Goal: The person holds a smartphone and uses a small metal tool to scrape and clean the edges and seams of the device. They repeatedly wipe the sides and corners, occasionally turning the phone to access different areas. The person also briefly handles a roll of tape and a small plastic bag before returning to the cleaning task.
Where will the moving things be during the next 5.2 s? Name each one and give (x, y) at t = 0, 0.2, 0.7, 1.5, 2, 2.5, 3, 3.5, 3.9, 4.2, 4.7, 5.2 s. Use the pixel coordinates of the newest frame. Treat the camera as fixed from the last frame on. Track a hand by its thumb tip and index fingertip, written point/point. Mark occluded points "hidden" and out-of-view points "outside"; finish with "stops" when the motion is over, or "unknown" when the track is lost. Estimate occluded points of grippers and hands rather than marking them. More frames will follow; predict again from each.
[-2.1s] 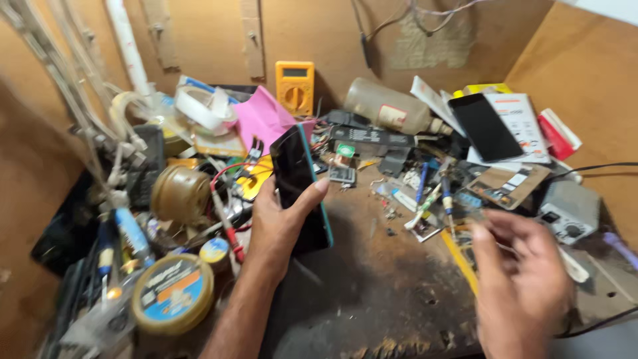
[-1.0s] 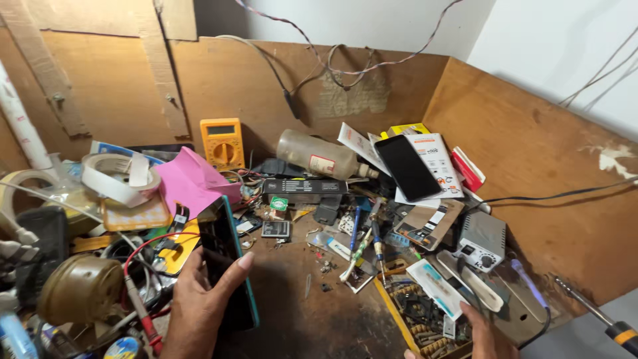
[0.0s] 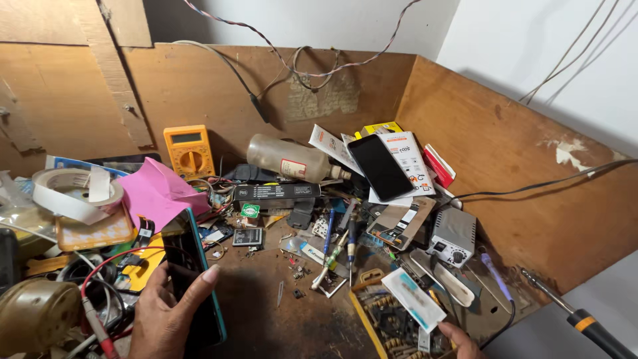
black smartphone with teal edges: (193, 277) (194, 277) (187, 277) (172, 264) (159, 265) (156, 263) (156, 262) (159, 261) (150, 256) (140, 248) (123, 251) (111, 249)
small black phone battery: (247, 236) (247, 236) (247, 236) (247, 236) (247, 236) (247, 236) (247, 236) (247, 236) (247, 236) (247, 236) (249, 226) (282, 217)
yellow screwdriver bit tray: (397, 324) (399, 316) (326, 305) stops
flat white and teal packet: (413, 299) (413, 292) (368, 281) stops
white and green toothbrush: (330, 261) (330, 261) (330, 261) (336, 283) hidden hidden hidden (229, 290) stops
flat white and blue pry tool: (313, 253) (313, 253) (313, 253) (313, 253) (307, 252) (317, 243) (308, 241) (302, 236) (301, 238) (300, 240) stops
left hand: (209, 274)/(196, 266) (210, 271)/(193, 259) (203, 271)/(191, 262) (191, 257)/(180, 245) (175, 258)/(165, 248) (173, 256)/(164, 249) (175, 256)/(167, 248) (179, 253)/(171, 249) (159, 247)/(159, 249) (140, 241)/(141, 252) (124, 238)/(133, 247) (114, 239)/(126, 238)
right hand: (416, 329)/(443, 310) (417, 324)/(442, 307) (369, 282)/(368, 270) (318, 258)/(310, 250) (284, 264)/(297, 250) (299, 242)/(307, 239) (277, 273)/(268, 249) (295, 255)/(290, 241) (266, 253)/(258, 240) (251, 244)/(242, 237) (215, 235)/(226, 216) (258, 219)/(267, 210)

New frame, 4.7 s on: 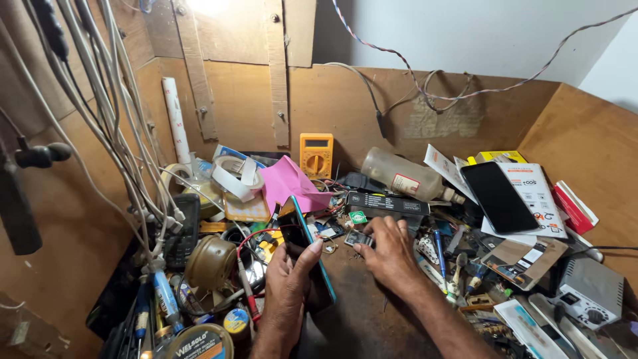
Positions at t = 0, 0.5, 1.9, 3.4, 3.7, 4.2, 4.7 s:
black smartphone with teal edges: (307, 253) (299, 250) (318, 278) (346, 290) (354, 293) stops
small black phone battery: (359, 239) (395, 238) stops
left hand: (314, 244)/(310, 250) (306, 244)/(305, 242) (342, 282)/(324, 255) (324, 279)/(306, 256) (233, 272)/(229, 257) (207, 300)/(198, 275) outside/(199, 308)
right hand: (356, 249)/(367, 233) (396, 242)/(404, 234) (361, 321)/(367, 300) (328, 317)/(392, 272) (338, 323)/(398, 271) stops

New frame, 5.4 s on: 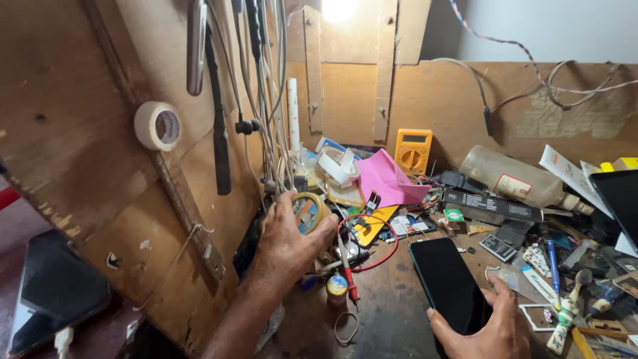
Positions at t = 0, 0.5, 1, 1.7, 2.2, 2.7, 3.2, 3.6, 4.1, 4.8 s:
black smartphone with teal edges: (449, 284) (449, 283) (449, 283) (453, 281) (451, 279) (454, 280) (453, 278) (461, 276) stops
round tin with blue and orange Welsolo label: (307, 214) (316, 224) (326, 237) (315, 313) (313, 293) (301, 289) (306, 297) stops
round brown tin: (332, 236) (341, 241) (347, 238) (323, 332) (319, 308) (312, 303) (311, 304) hidden hidden hidden
red multimeter probe with lead: (349, 275) (349, 275) (349, 275) (349, 275) (349, 275) (349, 275) (349, 275) (349, 275) (406, 259) (390, 258)
left hand: (335, 218)/(293, 190) (342, 229)/(314, 207) (351, 250)/(319, 212) (315, 332)/(304, 276) (321, 325)/(311, 243) (292, 318)/(304, 252) (320, 238)/(320, 238) (344, 254)/(341, 249) (353, 247)/(351, 239) (336, 221)/(338, 218)
right hand: (437, 315)/(495, 276) (436, 313)/(493, 274) (434, 311)/(493, 273) (440, 312)/(497, 273) (439, 309)/(496, 272) (441, 310)/(498, 273) (438, 306)/(494, 271) (443, 299)/(503, 271) (446, 302)/(505, 272) (446, 302)/(503, 272)

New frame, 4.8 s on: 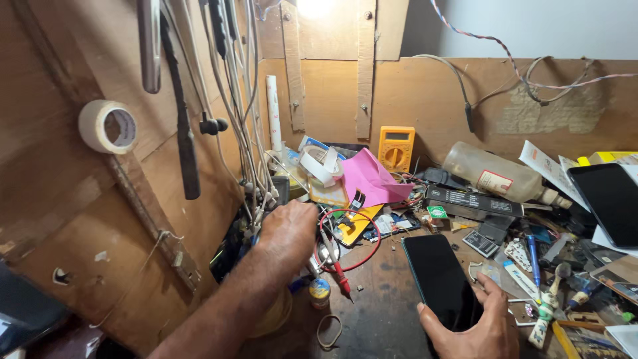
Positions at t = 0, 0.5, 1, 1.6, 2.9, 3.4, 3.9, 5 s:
folded pink paper: (372, 179) (372, 179) (370, 171) (368, 167) (367, 170) (354, 156) (346, 157) (334, 152)
yellow phone panel with flex cable: (358, 223) (369, 212) hidden hidden hidden hidden hidden hidden
red multimeter probe with lead: (340, 275) (318, 265) stops
left hand: (306, 225)/(309, 221) (360, 240)/(357, 240) (348, 216)/(353, 211) (320, 205)/(328, 205) (341, 218)/(338, 215) (326, 207)/(331, 202) (323, 208)/(328, 203) (321, 208)/(324, 203)

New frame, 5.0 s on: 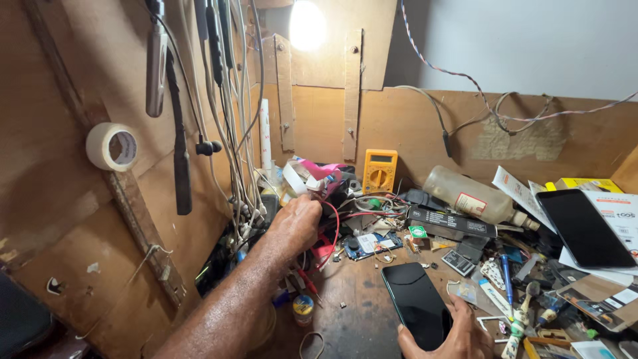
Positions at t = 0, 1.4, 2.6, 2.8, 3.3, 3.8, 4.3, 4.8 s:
black smartphone with teal edges: (418, 304) (417, 316) (417, 316) (417, 316) (398, 307) (391, 304) (360, 303) (371, 311)
folded pink paper: (321, 172) (311, 178) (347, 208) (349, 214) (331, 208) stops
yellow phone panel with flex cable: hidden hidden (333, 241) (336, 245) (304, 245) stops
left hand: (308, 224)/(311, 219) (294, 217)/(293, 211) (312, 272)/(308, 268) (332, 274)/(333, 265) (368, 298)/(363, 294) (358, 275)/(361, 276) (304, 268)/(313, 263) (325, 278)/(334, 268)
right hand: (406, 325)/(457, 292) (332, 261)/(322, 247) outside outside (385, 333)/(427, 302) (363, 321)/(412, 301) (371, 300)/(367, 295) (412, 318)/(404, 312)

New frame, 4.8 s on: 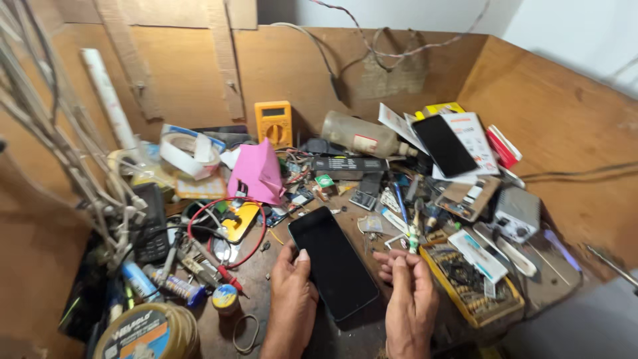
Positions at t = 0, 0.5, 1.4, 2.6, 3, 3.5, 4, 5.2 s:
black smartphone with teal edges: (334, 262) (339, 267) (333, 264) (331, 270) (333, 271) (328, 271) (330, 272) (320, 253)
yellow screwdriver bit tray: (471, 282) (471, 282) (471, 282) (484, 285) (492, 290) (498, 315) (499, 300) (500, 281)
flat white and teal packet: (477, 255) (477, 255) (477, 255) (485, 260) (492, 264) (520, 313) (505, 281) (506, 258)
left hand: (306, 252)/(309, 238) (333, 250)/(331, 233) (334, 261)/(331, 245) (341, 263)/(334, 246) (345, 264)/(340, 248) (339, 261)/(329, 242) (337, 261)/(328, 243) (317, 245)/(319, 233)
right hand: (403, 261)/(391, 257) (410, 269)/(403, 277) (408, 278)/(404, 274) (502, 315)/(549, 278) (497, 313)/(549, 282) (539, 312)/(580, 297) (518, 313)/(567, 293) (515, 288)/(536, 272)

